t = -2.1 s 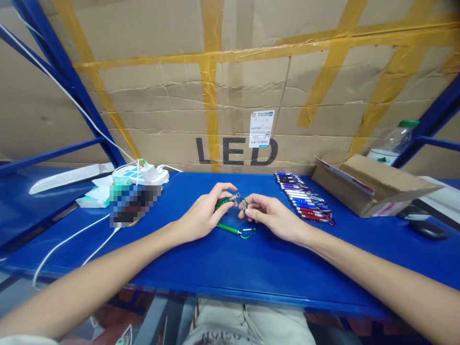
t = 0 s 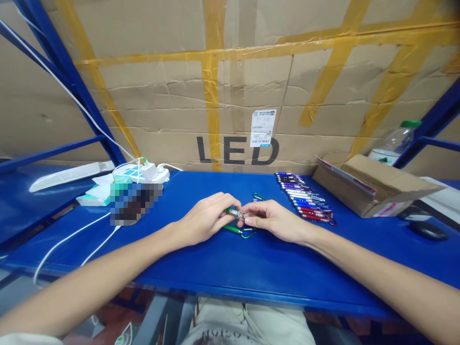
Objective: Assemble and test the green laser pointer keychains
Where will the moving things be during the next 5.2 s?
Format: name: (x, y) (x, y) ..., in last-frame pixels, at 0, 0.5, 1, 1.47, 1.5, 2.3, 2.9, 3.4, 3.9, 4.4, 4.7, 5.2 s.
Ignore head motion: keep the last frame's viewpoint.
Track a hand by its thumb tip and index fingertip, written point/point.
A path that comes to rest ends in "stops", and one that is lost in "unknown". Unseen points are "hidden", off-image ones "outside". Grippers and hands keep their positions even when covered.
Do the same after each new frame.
green laser pointer: (231, 211) (231, 202) (233, 206) (232, 203) (232, 203) (233, 204) (234, 201) (230, 204) (229, 202) (231, 197) stops
green carabiner clip: (243, 216) (243, 204) (245, 202) (245, 203) (245, 203) (246, 204) (244, 203) (245, 205) (248, 201) (251, 197) stops
left hand: (237, 214)/(238, 210) (234, 203)/(241, 198) (238, 210)/(243, 203) (236, 208)/(243, 199) (236, 208)/(243, 199) (237, 209)/(245, 200) (233, 203)/(244, 196) (237, 207)/(241, 203) (237, 204)/(239, 201) (233, 199)/(237, 197) stops
right hand: (241, 221)/(234, 219) (243, 209)/(240, 209) (244, 208)/(241, 209) (244, 211)/(238, 212) (244, 211)/(237, 212) (244, 210)/(240, 212) (243, 210)/(236, 207) (246, 202)/(250, 219) (251, 195)/(256, 212) (254, 191)/(259, 207) stops

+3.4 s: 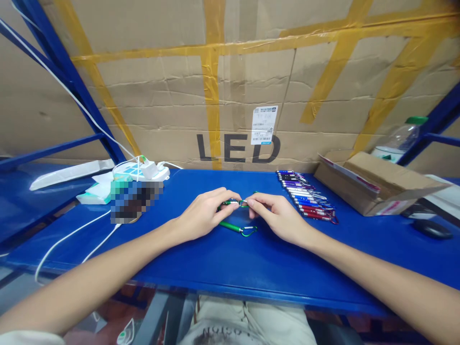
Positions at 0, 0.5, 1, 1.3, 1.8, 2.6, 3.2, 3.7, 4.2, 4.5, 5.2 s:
green laser pointer: (230, 202) (229, 200) (231, 195) (231, 194) (231, 195) (231, 198) (233, 201) (232, 210) (233, 211) (233, 211) (231, 215)
green carabiner clip: (245, 203) (248, 199) (252, 195) (254, 193) (254, 193) (252, 200) hidden hidden hidden hidden hidden
left hand: (237, 205)/(241, 201) (237, 202)/(239, 199) (233, 197)/(238, 195) (233, 197)/(237, 195) (233, 198)/(237, 195) (235, 200)/(238, 198) (236, 203)/(239, 201) (237, 211)/(240, 208) (237, 211)/(240, 210) (237, 211)/(240, 209) (237, 216)/(236, 215)
right hand: (246, 200)/(251, 217) (251, 193)/(256, 210) (255, 189)/(260, 206) (257, 188)/(259, 202) (256, 188)/(259, 202) (251, 195)/(252, 202) (248, 198)/(250, 206) (247, 203)/(247, 211) (245, 205)/(245, 213) (245, 205)/(245, 213) (244, 211)/(243, 219)

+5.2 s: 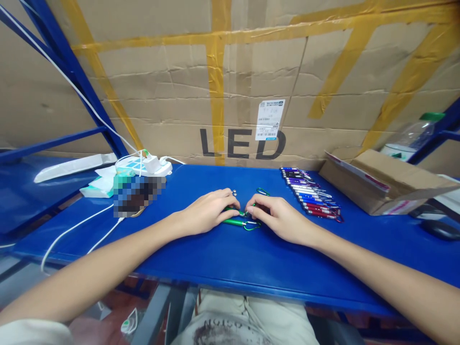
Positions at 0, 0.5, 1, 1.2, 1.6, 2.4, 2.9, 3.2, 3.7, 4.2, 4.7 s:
green laser pointer: (234, 211) (241, 202) (242, 201) (243, 201) (247, 195) (254, 202) (252, 205) (250, 206) (251, 214) (252, 218) (252, 218)
green laser pointer: (234, 222) (234, 222) (234, 222) (234, 222) (234, 222) (231, 223) (230, 207) (234, 201) (231, 200) stops
green carabiner clip: (252, 225) (252, 225) (252, 225) (252, 225) (252, 225) (251, 227) (245, 211) (239, 208) hidden hidden hidden
left hand: (239, 213)/(239, 211) (240, 203)/(236, 203) (242, 204)/(238, 202) (242, 205)/(240, 202) (239, 198)/(240, 196) (247, 231)/(237, 225) (243, 210)/(239, 206) (237, 198)/(242, 200) (239, 201)/(240, 200) (241, 205)/(241, 202) (241, 206)/(242, 202)
right hand: (247, 208)/(246, 215) (252, 197)/(254, 206) (248, 205)/(243, 202) (249, 203)/(248, 206) (257, 191)/(258, 200) (263, 201)/(261, 202) (257, 206)/(256, 206) (254, 208)/(249, 207) (252, 213)/(253, 215) (247, 215)/(254, 218) (249, 215)/(253, 219)

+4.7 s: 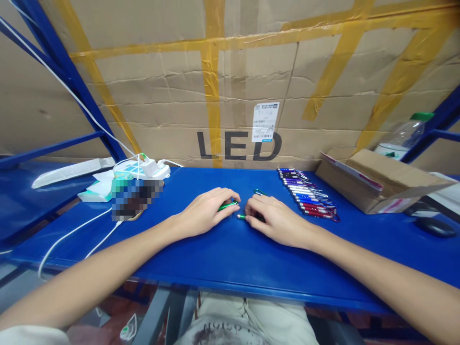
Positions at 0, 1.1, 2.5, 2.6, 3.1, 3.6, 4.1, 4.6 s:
right hand: (247, 216)/(251, 220) (242, 215)/(247, 218) (248, 201)/(249, 208) (247, 202)/(250, 209) (248, 204)/(253, 210) (249, 204)/(239, 199) (248, 203)/(244, 202) (249, 202)/(244, 207)

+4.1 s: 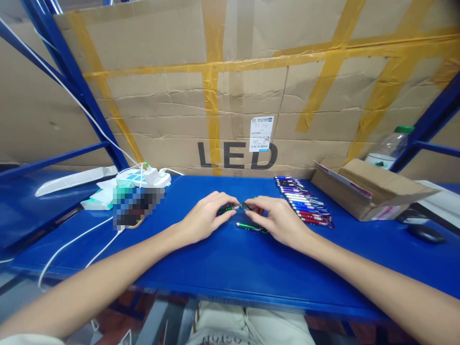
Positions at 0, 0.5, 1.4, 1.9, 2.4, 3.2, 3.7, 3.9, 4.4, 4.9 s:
green laser pointer: (227, 208) (228, 210) (220, 197) (218, 196) (218, 195) (227, 206) (230, 213) (231, 214) (230, 213) (229, 210)
left hand: (235, 211)/(238, 206) (236, 213)/(238, 209) (229, 196)/(228, 191) (228, 194)/(226, 189) (227, 195)/(226, 191) (237, 210)/(238, 205) (238, 216)/(240, 211) (239, 218)/(241, 213) (237, 215)/(240, 210) (238, 212)/(239, 207)
right hand: (247, 211)/(243, 210) (248, 209)/(243, 214) (256, 210)/(256, 214) (256, 211)/(254, 209) (257, 211)/(258, 214) (257, 206)/(248, 208) (248, 208)/(245, 215) stops

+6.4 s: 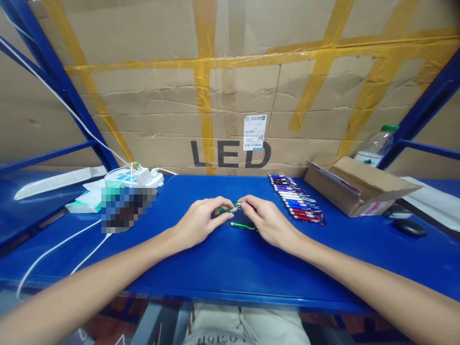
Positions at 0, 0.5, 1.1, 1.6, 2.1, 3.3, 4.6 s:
green laser pointer: (226, 211) (225, 211) (227, 211) (226, 213) (223, 208) (230, 241) (230, 241)
green carabiner clip: (239, 203) (238, 201) (240, 201) (238, 203) (238, 203) (253, 245) (253, 245)
short green laser pointer barrel: hidden hidden hidden hidden hidden (215, 211) (217, 194)
left hand: (233, 214)/(233, 209) (232, 212)/(233, 206) (233, 213)/(232, 209) (233, 214)/(227, 213) (233, 209)/(225, 208) (217, 213)/(212, 209) (219, 199)/(220, 195)
right hand: (240, 203)/(236, 211) (240, 199)/(241, 212) (240, 202)/(241, 212) (238, 203)/(241, 213) (238, 202)/(237, 211) (243, 218)/(241, 223) (242, 211)/(235, 215)

